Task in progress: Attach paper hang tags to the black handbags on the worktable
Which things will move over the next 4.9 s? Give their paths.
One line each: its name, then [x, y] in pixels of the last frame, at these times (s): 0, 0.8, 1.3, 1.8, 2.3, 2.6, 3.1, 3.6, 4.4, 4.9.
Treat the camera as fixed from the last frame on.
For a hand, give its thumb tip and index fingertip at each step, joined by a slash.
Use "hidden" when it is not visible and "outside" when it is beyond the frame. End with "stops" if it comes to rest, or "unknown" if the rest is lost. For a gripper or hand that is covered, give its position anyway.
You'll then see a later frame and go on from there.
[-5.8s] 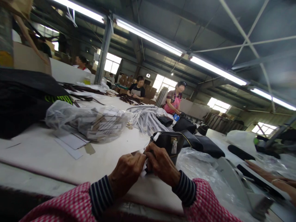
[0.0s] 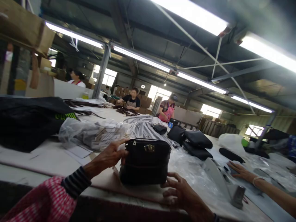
black handbag with gold clasp: [145, 162] [162, 166] [162, 166] [162, 166] [162, 166] [162, 166] [161, 166] [163, 167] [166, 166] [166, 167]
white paper tags: [122, 148] [127, 172] [137, 184] [152, 183] [165, 185] [157, 178] [155, 169] [155, 171] [155, 168] [157, 169]
left hand: [134, 150]/[136, 141] [129, 157]/[138, 160] [138, 174]/[144, 173] [153, 181]/[154, 186] [167, 179]/[164, 188] [161, 173]/[155, 179] [158, 164]/[156, 171] [159, 168]/[155, 172] [160, 165]/[156, 167] [163, 166]/[158, 166]

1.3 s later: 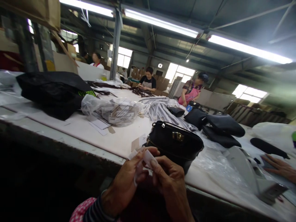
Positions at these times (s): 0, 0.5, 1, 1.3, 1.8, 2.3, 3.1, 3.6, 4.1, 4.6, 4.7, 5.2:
black handbag with gold clasp: [175, 148] [175, 148] [175, 148] [175, 148] [173, 146] [175, 147] [180, 148] stops
white paper tags: [145, 158] [162, 161] [176, 166] [167, 157] [166, 148] [166, 150] [166, 147] [169, 149] stops
left hand: [147, 150]/[154, 150] [163, 160]/[164, 164] [179, 161]/[174, 168] [172, 153]/[165, 158] [170, 144]/[167, 151] [170, 148]/[166, 151] [173, 146]/[168, 147] [176, 147]/[170, 146] [178, 146]/[170, 146] [177, 145]/[169, 146] [177, 146]/[169, 148] [175, 144]/[167, 145]
right hand: [151, 160]/[148, 167] [166, 165]/[159, 170] [183, 161]/[179, 167] [182, 143]/[179, 141] [181, 142]/[180, 141] [183, 142]/[176, 141] [182, 140]/[177, 139] stops

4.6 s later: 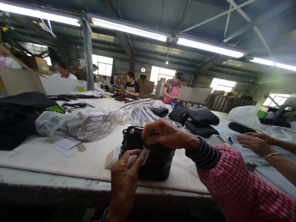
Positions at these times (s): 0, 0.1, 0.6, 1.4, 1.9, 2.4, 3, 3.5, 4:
black handbag with gold clasp: [149, 154] [149, 154] [149, 154] [149, 156] [150, 155] [153, 155] [155, 158] [155, 159] [151, 158]
white paper tags: [140, 157] [140, 157] [139, 155] [141, 154] [141, 153] [141, 150] [146, 150] stops
left hand: [146, 151]/[142, 153] [146, 152]/[142, 155] [144, 151]/[140, 152] [147, 147]/[144, 150] [146, 146]/[145, 151] [151, 144]/[145, 149] [157, 143]/[151, 146] [152, 139]/[148, 147] [147, 143]/[148, 159]
right hand: [149, 143]/[144, 142] [149, 143]/[144, 142] [149, 143]/[144, 142] [158, 144]/[142, 142] [156, 144]/[140, 139] [163, 134]/[154, 129] [162, 141]/[156, 139] [153, 149]/[151, 142] [154, 150]/[149, 147]

